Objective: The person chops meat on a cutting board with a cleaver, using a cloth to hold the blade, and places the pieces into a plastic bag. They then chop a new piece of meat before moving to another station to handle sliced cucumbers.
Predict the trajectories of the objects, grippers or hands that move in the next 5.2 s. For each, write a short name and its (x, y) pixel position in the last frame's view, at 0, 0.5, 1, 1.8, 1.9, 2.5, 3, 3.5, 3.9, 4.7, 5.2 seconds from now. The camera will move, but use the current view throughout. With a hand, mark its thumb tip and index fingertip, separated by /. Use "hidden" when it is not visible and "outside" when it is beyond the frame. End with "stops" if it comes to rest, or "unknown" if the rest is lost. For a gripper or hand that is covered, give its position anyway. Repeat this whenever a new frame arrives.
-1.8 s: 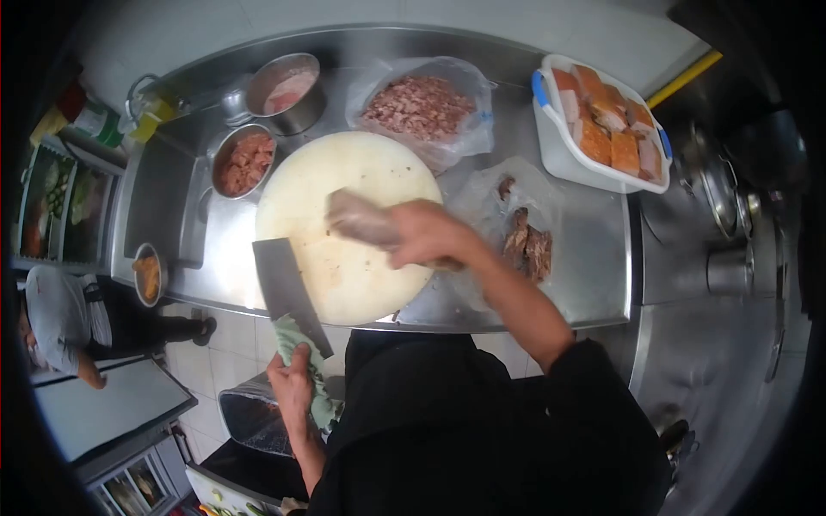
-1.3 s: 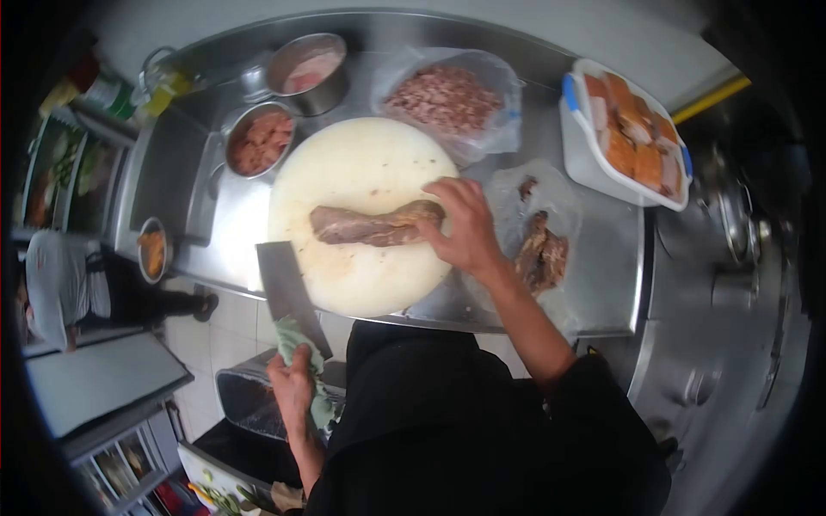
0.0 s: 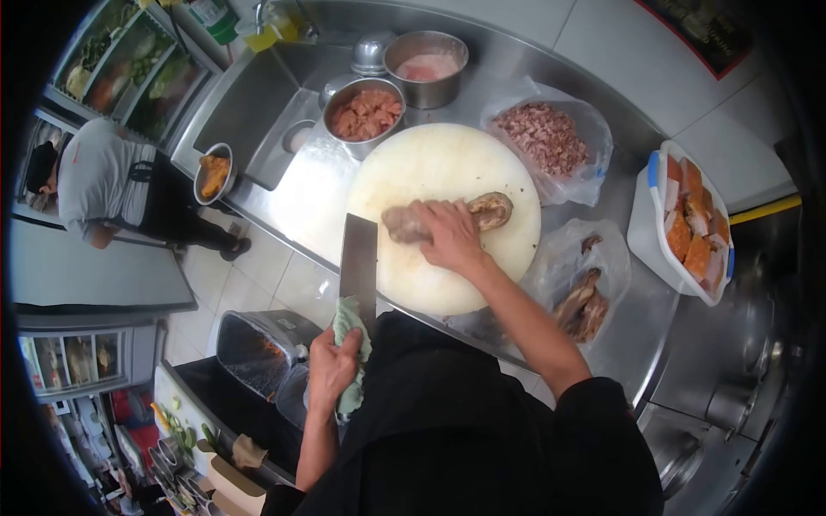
steel cleaver: (359, 268) (386, 260) (371, 248) (348, 269) (351, 267) (369, 269) (369, 243) (339, 267) (353, 262) (406, 234) (402, 253)
light green cloth: (350, 346) (363, 320) (351, 314) (343, 340) (345, 340) (353, 329) (351, 304) (334, 336) (341, 320) (379, 289) (370, 311)
long piece of cooked meat: (447, 217) (456, 239) (456, 235) (448, 222) (449, 226) (460, 234) (459, 222) (457, 231) (461, 212) (469, 222) (469, 221)
left hand: (354, 327)/(358, 332) (370, 315)/(357, 326) (361, 302)/(354, 310) (344, 319)/(346, 326) (346, 319)/(347, 325) (359, 328)/(351, 341) (357, 305)/(349, 318) (335, 322)/(335, 329) (346, 319)/(341, 331) (383, 297)/(367, 304) (376, 319)/(361, 321)
right hand: (431, 238)/(415, 201) (427, 256)/(427, 238) (455, 253)/(438, 227) (458, 243)/(459, 210) (427, 248)/(418, 205) (423, 265)/(424, 228) (416, 214)/(416, 203) (442, 260)/(437, 235) (429, 220)/(431, 204) (427, 241)/(432, 216) (428, 243)/(428, 219)

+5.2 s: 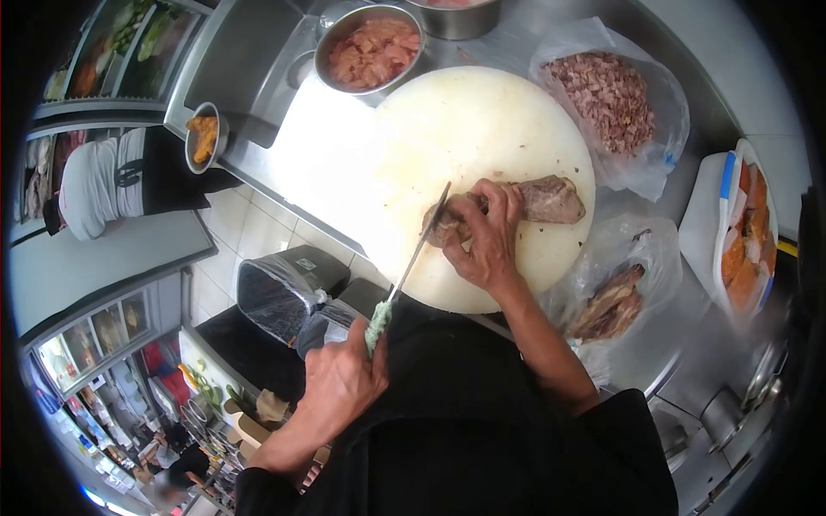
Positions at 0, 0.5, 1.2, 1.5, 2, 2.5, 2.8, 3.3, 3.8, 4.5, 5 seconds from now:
steel cleaver: (417, 250) (430, 217) (443, 167) (447, 191) (450, 197) (463, 169) (458, 119) (459, 182) (464, 175) (475, 130) (381, 104)
light green cloth: (377, 325) (397, 281) (405, 240) (409, 261) (412, 259) (431, 222) (426, 177) (421, 251) (429, 236) (444, 177) (366, 171)
long piece of cooked meat: (506, 206) (512, 203) (517, 206) (516, 207) (522, 205) (525, 202) (524, 204) (523, 205) (524, 203) (516, 211) (508, 220)
left hand: (383, 334)/(367, 338) (401, 287)/(385, 285) (405, 250)/(384, 254) (410, 271)/(387, 276) (415, 269)/(395, 273) (436, 225)/(415, 228) (433, 175)/(413, 190) (422, 258)/(399, 269) (431, 245)/(411, 252) (446, 177)/(427, 187) (362, 169)/(364, 183)
right hand: (451, 230)/(453, 200) (449, 231)/(452, 202) (449, 225)/(458, 194) (449, 224)/(460, 195) (449, 228)/(459, 196) (451, 229)/(459, 200) (452, 228)/(462, 199) (452, 225)/(464, 198) (452, 225)/(464, 198) (450, 229)/(457, 205) (448, 200)/(459, 186)

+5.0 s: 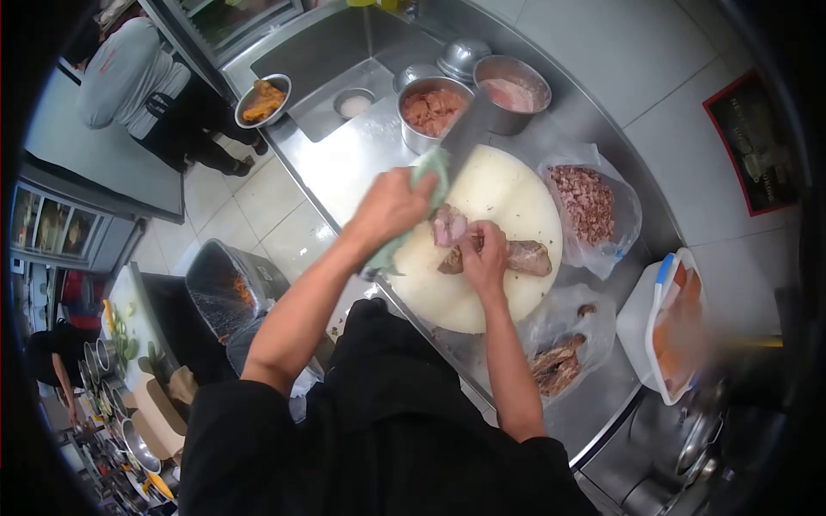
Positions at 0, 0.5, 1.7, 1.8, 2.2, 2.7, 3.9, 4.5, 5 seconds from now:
steel cleaver: (461, 142) (380, 215) (451, 254) (464, 240) (482, 216) (452, 166) (393, 200) (577, 253) (629, 289)
light green cloth: (427, 181) (347, 272) (414, 296) (426, 278) (450, 251) (415, 208) (352, 254) (516, 291) (569, 331)
left hand: (432, 175)/(415, 191) (352, 268)/(341, 276) (414, 301)/(396, 303) (428, 283)/(409, 282) (452, 255)/(437, 252) (425, 199)/(408, 207) (357, 252)/(344, 262) (530, 298)/(533, 284) (587, 331)/(595, 324)
right hand: (458, 234)/(467, 228) (458, 224)/(466, 201) (461, 264)/(472, 245) (460, 263)/(471, 244) (457, 263)/(471, 244) (452, 250)/(472, 235) (444, 224)/(459, 214) (580, 300)/(575, 290) (587, 337)/(595, 325)

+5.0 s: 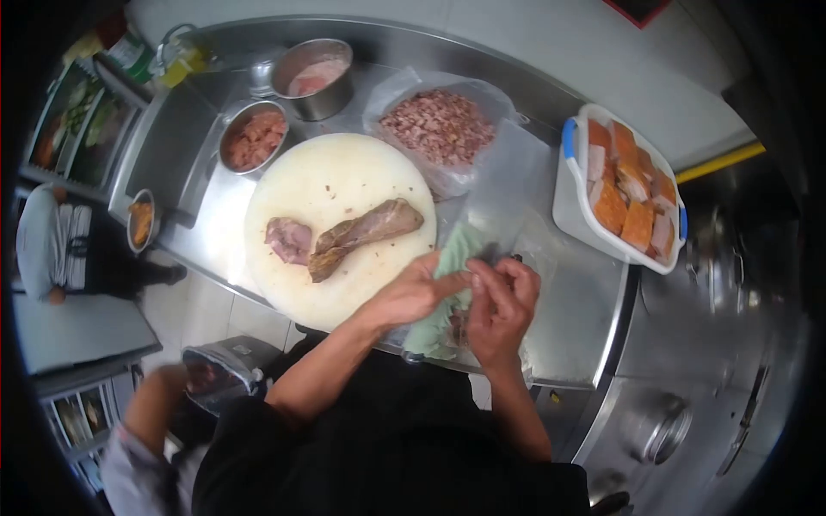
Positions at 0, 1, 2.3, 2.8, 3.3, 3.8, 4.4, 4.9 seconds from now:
steel cleaver: (501, 193) (287, 308) (315, 239) (321, 222) (318, 178) (310, 231) (321, 223) (328, 185)
light green cloth: (448, 281) (291, 371) (300, 296) (309, 278) (299, 218) (294, 291) (305, 276) (315, 223)
left hand: (469, 270)/(480, 256) (298, 367)/(292, 371) (302, 306)/(290, 307) (312, 286)/(297, 289) (303, 218)/(295, 225) (298, 295)/(284, 300) (310, 285)/(295, 288) (322, 223)/(312, 237)
right hand: (476, 276)/(475, 259) (340, 260)/(337, 239) (329, 257)/(328, 232) stops

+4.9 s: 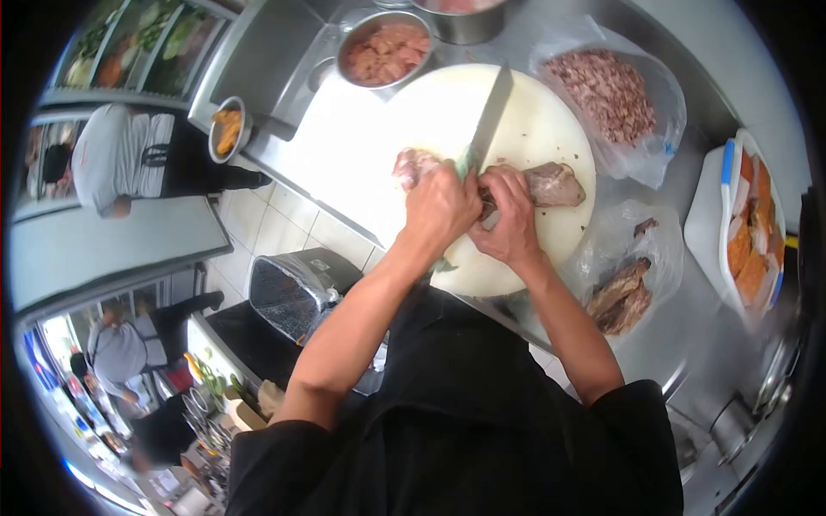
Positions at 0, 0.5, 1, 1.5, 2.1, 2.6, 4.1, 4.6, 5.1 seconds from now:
steel cleaver: (487, 126) (383, 109) (384, 257) (363, 252) (333, 250) (388, 230) (483, 99) (462, 164) (473, 156)
light green cloth: (462, 168) (362, 188) (362, 312) (342, 314) (322, 317) (357, 302) (456, 138) (427, 221) (440, 209)
pile of pink meat slices: (414, 168) (414, 168) (414, 168) (416, 174) (406, 143) (417, 145) stops
left hand: (472, 171)/(454, 182) (370, 171)/(372, 180) (367, 313)/(360, 318) (349, 312)/(345, 318) (326, 302)/(331, 304) (367, 290)/(365, 295) (459, 146)/(440, 148) (428, 229)/(410, 235) (439, 218)/(421, 219)
right hand: (471, 206)/(480, 179) (471, 183)/(476, 160) (453, 192)/(460, 178) (410, 187)/(421, 146) (389, 156)/(411, 116) (489, 208)/(482, 177) (468, 200)/(473, 171) stops

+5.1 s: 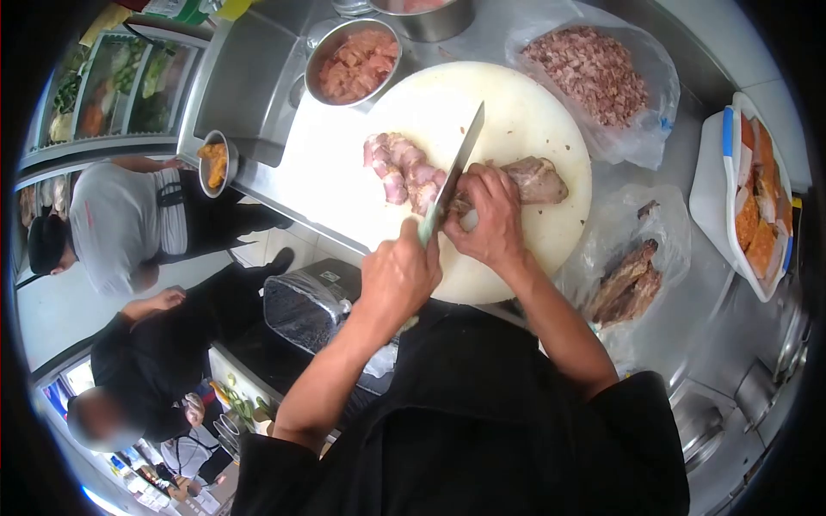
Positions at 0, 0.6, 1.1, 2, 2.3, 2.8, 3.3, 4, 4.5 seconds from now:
steel cleaver: (457, 165) (456, 102) (441, 211) (471, 99) (465, 165) (471, 155) (494, 94) (455, 204) (486, 135)
light green cloth: (430, 224) (430, 156) (407, 275) (441, 145) (432, 228) (438, 215) (468, 138) (423, 267) (459, 192)
left hand: (430, 235)/(412, 238) (442, 161)/(426, 165) (415, 278)/(396, 280) (452, 153)/(432, 166) (434, 235)/(417, 240) (442, 227)/(422, 231) (476, 142)/(455, 152) (428, 271)/(410, 273) (463, 200)/(448, 196)
right hand: (454, 209)/(461, 179) (464, 211)/(471, 181) (461, 209)/(468, 180) (464, 212)/(470, 185) (470, 213)/(473, 184) (468, 209)/(473, 184) (469, 214)/(469, 188) (473, 218)/(478, 193) (475, 215)/(476, 193)

